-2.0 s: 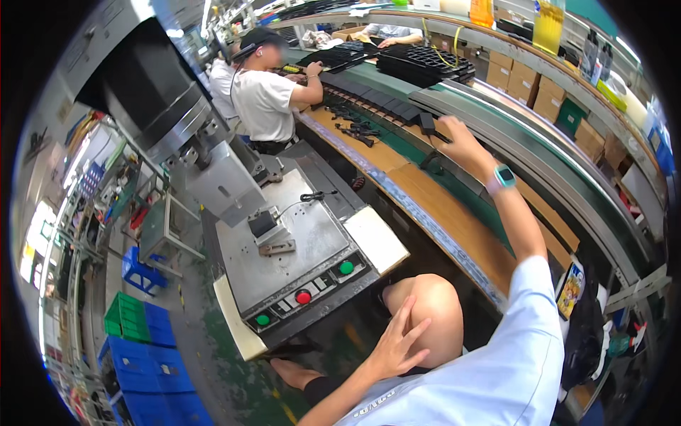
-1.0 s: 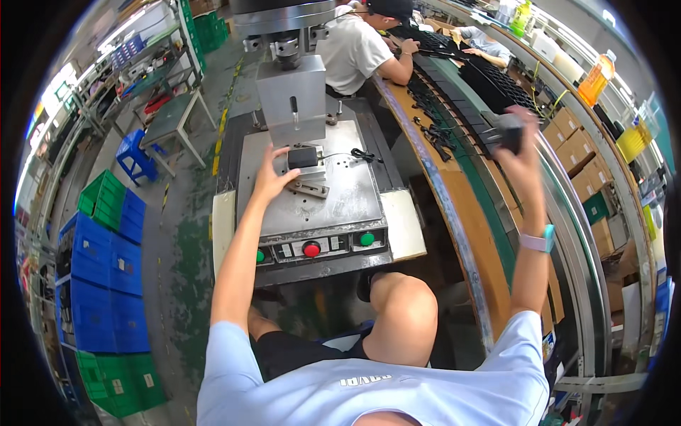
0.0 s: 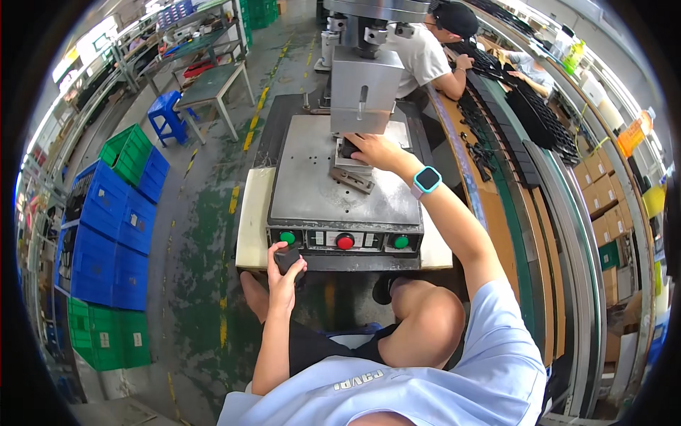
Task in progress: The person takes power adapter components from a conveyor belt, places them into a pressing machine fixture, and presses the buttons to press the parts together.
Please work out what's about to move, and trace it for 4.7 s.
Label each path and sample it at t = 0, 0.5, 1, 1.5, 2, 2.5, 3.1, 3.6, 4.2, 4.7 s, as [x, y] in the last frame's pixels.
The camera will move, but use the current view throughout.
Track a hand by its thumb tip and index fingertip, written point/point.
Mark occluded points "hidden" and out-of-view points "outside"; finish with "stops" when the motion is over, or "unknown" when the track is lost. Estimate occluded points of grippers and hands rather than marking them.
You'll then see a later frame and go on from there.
black power adapter with cord: [287, 259] [283, 249] [392, 203] hidden hidden hidden hidden hidden hidden hidden
black power adapter with cord: [350, 147] [350, 153] [350, 153] [350, 153] [350, 153] [354, 144] [281, 256] [368, 214] hidden hidden
black power adapter with cord: hidden hidden [532, 180] [532, 180] [532, 174] [527, 135] [349, 147] [351, 152] stops
left hand: [303, 261]/[287, 244] [293, 249]/[278, 234] [386, 227]/[381, 193] [347, 307]/[354, 298] [360, 279]/[366, 269] [350, 152]/[336, 117] [289, 253]/[274, 237] [375, 222]/[365, 189] [346, 283]/[353, 274] [352, 259]/[356, 250]
right hand: [352, 155]/[340, 131] [395, 244]/[378, 185] [403, 230]/[393, 222] [593, 274]/[597, 276] [519, 182]/[534, 182] [522, 148]/[532, 127] [356, 169]/[346, 142] [363, 247]/[351, 222] [588, 261]/[593, 265] [513, 170]/[534, 171]

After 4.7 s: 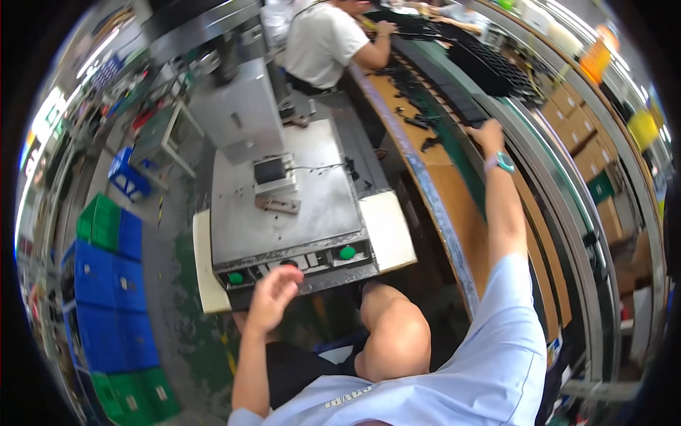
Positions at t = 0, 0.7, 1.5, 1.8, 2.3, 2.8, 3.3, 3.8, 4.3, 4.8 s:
black power adapter with cord: [269, 170] [218, 240] [262, 271] [386, 173] hidden hidden hidden hidden hidden hidden
black power adapter with cord: [478, 121] [321, 141] [267, 175] [267, 175] [267, 175] [267, 175] [261, 175] [217, 291] [235, 287] [371, 179]
black power adapter with cord: hidden hidden hidden hidden [473, 119] [462, 114] [530, 84] [292, 158] [267, 177] [267, 177]
left hand: [295, 285]/[298, 275] [202, 254]/[207, 205] [283, 274]/[260, 253] [302, 268]/[299, 221] [317, 306]/[321, 290] [321, 320]/[323, 302] [255, 177]/[239, 154] [205, 292]/[211, 258] [250, 284]/[232, 273] [297, 279]/[289, 222]
right hand: [463, 130]/[488, 124] [323, 157]/[326, 135] [306, 292]/[282, 229] [392, 205]/[389, 162] [576, 219]/[586, 220] [445, 118]/[472, 111] [521, 93]/[541, 68] [305, 165]/[298, 142] [347, 254]/[310, 206] [361, 214]/[365, 184]

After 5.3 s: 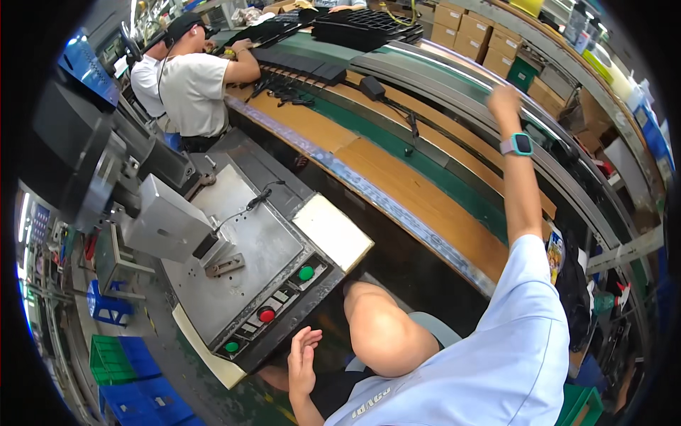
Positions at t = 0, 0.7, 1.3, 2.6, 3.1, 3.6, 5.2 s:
black power adapter with cord: [204, 246] [196, 250] [234, 379] hidden hidden hidden hidden
black power adapter with cord: [371, 87] [362, 20] [201, 242] [202, 243] [202, 243] [202, 243] [258, 226]
black power adapter with cord: hidden hidden hidden [333, 75] [330, 73] [392, 74] [202, 247]
left hand: [309, 343]/[309, 327] [206, 259]/[180, 246] [230, 382]/[220, 363] [292, 346]/[293, 332] [297, 359]/[293, 347] [227, 308]/[219, 298] [249, 328]/[230, 290]
right hand: [487, 95]/[493, 92] [359, 34]/[359, 15] [211, 245]/[191, 237] [494, 95]/[504, 91] [322, 89]/[327, 68] [384, 85]/[386, 71] [280, 238]/[274, 220]

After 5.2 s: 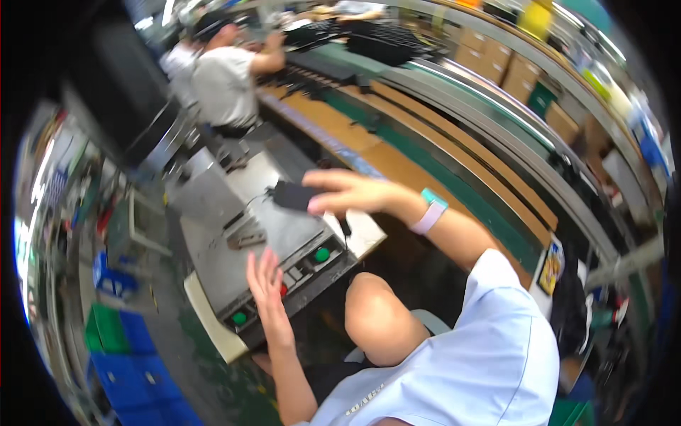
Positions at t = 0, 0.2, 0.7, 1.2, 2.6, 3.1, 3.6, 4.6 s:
black power adapter with cord: [295, 196] [442, 87] hidden hidden hidden hidden hidden hidden
black power adapter with cord: [234, 220] [234, 220] [234, 220] [234, 220] [243, 313] [461, 90] hidden hidden
black power adapter with cord: [363, 83] [363, 83] [363, 83] [377, 68] [229, 215] stops
left hand: [269, 286]/[254, 254] [313, 304]/[305, 282] [309, 324]/[312, 318] [285, 334]/[285, 330] [260, 305]/[238, 296] [281, 316]/[284, 303] [294, 333]/[294, 327] [267, 383]/[248, 392]
right hand: [312, 210]/[306, 197] [442, 102]/[451, 92] [408, 103]/[412, 84] [372, 78]/[370, 70] [315, 280]/[273, 244] [458, 104]/[470, 98] [484, 153]/[494, 147] [407, 320]/[393, 286]

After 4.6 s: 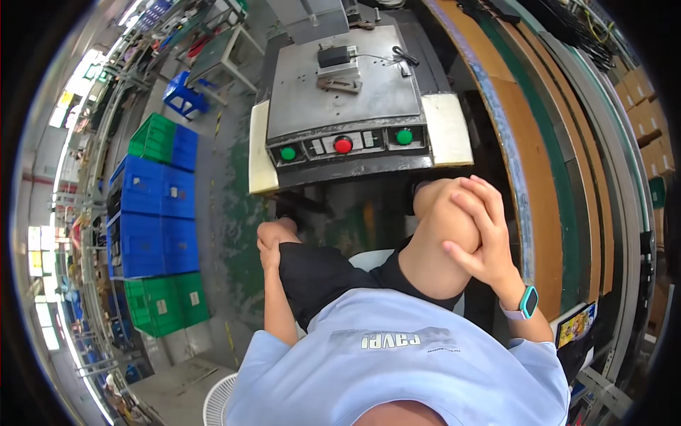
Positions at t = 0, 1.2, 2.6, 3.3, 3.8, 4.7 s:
left hand: [276, 237]/[254, 238] [430, 296]/[455, 275] [453, 275]/[489, 258] [452, 263]/[478, 256] [450, 230]/[477, 229] [452, 225]/[476, 224]
right hand: [445, 243]/[455, 198] [402, 230]/[410, 186] [437, 252]/[448, 211] [454, 255]/[464, 205] [456, 226]/[468, 189] unknown

